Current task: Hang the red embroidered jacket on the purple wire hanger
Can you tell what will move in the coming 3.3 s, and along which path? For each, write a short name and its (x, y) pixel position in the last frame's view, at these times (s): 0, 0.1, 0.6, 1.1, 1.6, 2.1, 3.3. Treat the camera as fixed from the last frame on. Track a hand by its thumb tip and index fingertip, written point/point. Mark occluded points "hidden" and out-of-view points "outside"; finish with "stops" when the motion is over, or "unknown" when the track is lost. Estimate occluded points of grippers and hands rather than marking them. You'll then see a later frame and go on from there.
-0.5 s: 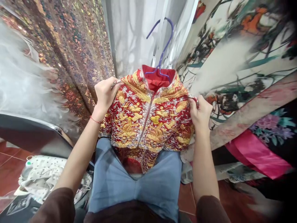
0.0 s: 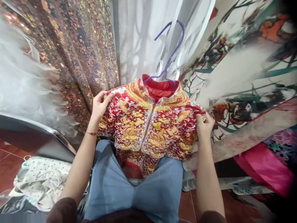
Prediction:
left hand: (113, 93)/(112, 96) (109, 93)/(107, 100) (106, 125)/(106, 130) (117, 118)/(104, 106) (132, 87)/(123, 94) (131, 88)/(121, 98) (130, 92)/(122, 101)
right hand: (192, 112)/(195, 115) (195, 113)/(199, 118) (187, 132)/(187, 135) (197, 130)/(211, 125) (174, 97)/(181, 104) (172, 98)/(177, 105) (173, 99)/(178, 100)

